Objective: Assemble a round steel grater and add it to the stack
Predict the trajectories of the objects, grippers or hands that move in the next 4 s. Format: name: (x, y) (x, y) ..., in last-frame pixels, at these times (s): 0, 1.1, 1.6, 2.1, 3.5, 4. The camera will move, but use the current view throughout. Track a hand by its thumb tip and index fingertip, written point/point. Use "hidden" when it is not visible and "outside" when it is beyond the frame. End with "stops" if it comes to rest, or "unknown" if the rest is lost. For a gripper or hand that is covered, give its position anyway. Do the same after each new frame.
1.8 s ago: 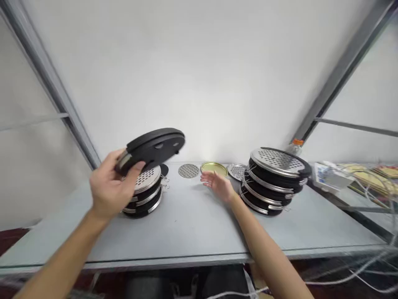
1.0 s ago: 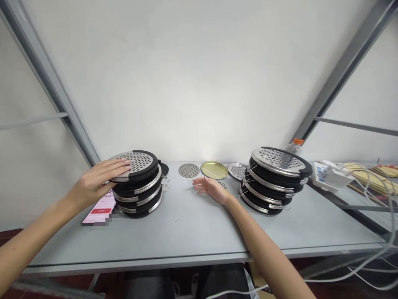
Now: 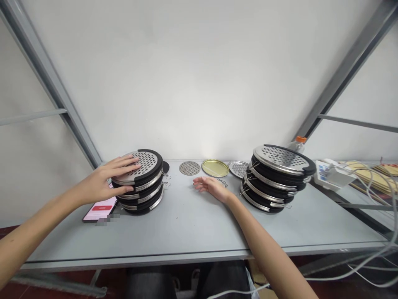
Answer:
gold round metal tray: (215, 168) (215, 168) (215, 168) (215, 168) (205, 170) (201, 183)
left hand: (132, 186)/(140, 166) (199, 192)/(203, 192) (190, 188)/(194, 182) (192, 193)/(196, 187) (192, 185)/(193, 169) (193, 190)/(198, 186)
right hand: (202, 177)/(195, 181) (205, 173)/(202, 176) (196, 186)/(193, 187) (197, 188)/(194, 188) (216, 168)/(215, 166) (216, 170)/(207, 168)

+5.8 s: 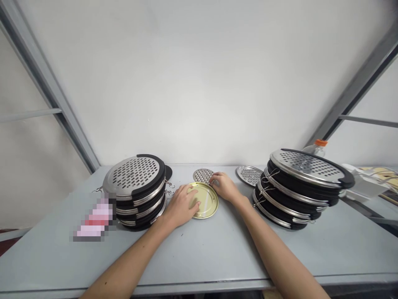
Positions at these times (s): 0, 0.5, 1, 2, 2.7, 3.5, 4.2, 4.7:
perforated steel disc: (203, 176) (205, 176) (206, 167) (203, 189) (205, 189) (213, 187) (213, 178) (215, 185)
left hand: (198, 202)/(200, 193) (197, 202)/(198, 192) (197, 201)/(198, 187) (193, 188)/(196, 179) (191, 187)/(195, 185) (191, 189)/(198, 184) (197, 207)/(196, 192) (186, 196)/(195, 190)
right hand: (212, 183)/(209, 183) (213, 183)/(211, 185) (213, 173)/(213, 175) (214, 185)/(213, 187) (214, 175)/(210, 177) (215, 174)/(210, 172) (221, 169)/(220, 166) (222, 172)/(219, 170)

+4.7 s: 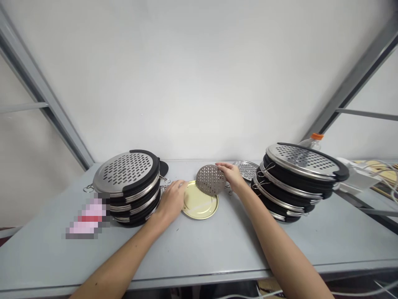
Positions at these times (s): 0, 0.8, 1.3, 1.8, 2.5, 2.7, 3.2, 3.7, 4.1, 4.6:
gold round metal tray: (200, 200) (189, 185) (192, 187) (194, 193) stops
perforated steel disc: (210, 180) (205, 184) (203, 190) (198, 195) stops
left hand: (182, 192)/(191, 185) (190, 195)/(189, 185) (179, 193)/(188, 180) (178, 193)/(191, 183) (182, 192)/(192, 181) (180, 191)/(193, 183) (196, 198)/(193, 181) (200, 214)/(195, 183) unknown
right hand: (218, 167)/(215, 165) (218, 178)/(215, 178) (217, 186)/(211, 179) (210, 190)/(205, 176) (202, 191)/(199, 185) (205, 188)/(200, 186) (204, 190)/(201, 191) (205, 196)/(202, 196) stops

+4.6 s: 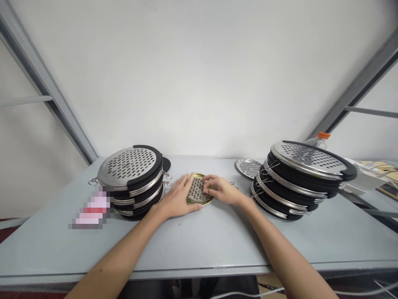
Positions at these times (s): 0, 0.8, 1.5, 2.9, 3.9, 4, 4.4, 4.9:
gold round metal tray: (196, 189) (196, 190) (196, 189) (198, 179) stops
left hand: (202, 207)/(194, 173) (197, 210)/(196, 179) (197, 209)/(196, 180) (197, 199)/(197, 182) (198, 199)/(194, 180) (198, 199)/(194, 179) (198, 197)/(192, 174) (196, 196)/(190, 179)
right hand: (205, 190)/(204, 194) (208, 192)/(204, 190) (207, 195)/(206, 197) (213, 190)/(212, 192) (216, 181)/(210, 172) (215, 181)/(210, 173) (214, 182)/(209, 175) (209, 182)/(208, 179)

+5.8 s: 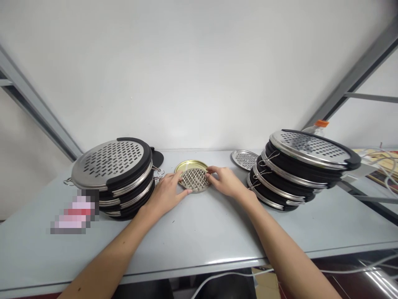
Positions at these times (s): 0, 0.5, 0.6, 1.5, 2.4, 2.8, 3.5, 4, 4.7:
left hand: (189, 190)/(186, 174) (188, 189)/(185, 176) (187, 188)/(185, 176) (188, 187)/(184, 174) (184, 184)/(184, 173) (185, 185)/(185, 175) (185, 185)/(185, 172) (188, 190)/(189, 174) (187, 189)/(188, 175)
right hand: (207, 174)/(204, 172) (205, 178)/(203, 176) (204, 179)/(203, 176) (204, 177)/(205, 173) (206, 175)/(204, 170) (205, 180)/(203, 181) (209, 179)/(206, 181) (211, 173)/(207, 169) (208, 173)/(205, 172)

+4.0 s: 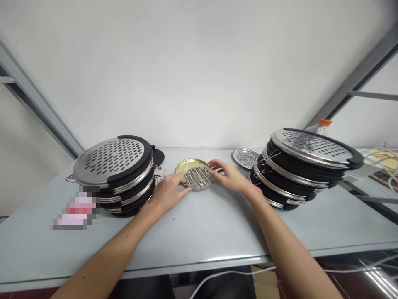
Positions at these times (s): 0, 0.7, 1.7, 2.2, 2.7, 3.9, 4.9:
left hand: (188, 188)/(189, 173) (187, 188)/(188, 173) (188, 187)/(185, 165) (188, 186)/(186, 169) (190, 188)/(188, 170) (188, 188)/(187, 179) (188, 184)/(186, 176)
right hand: (211, 172)/(207, 167) (209, 172)/(205, 171) (209, 175)/(208, 174) (203, 177)/(205, 172) (202, 175)/(206, 173) (209, 172)/(207, 169) (212, 172)/(212, 171)

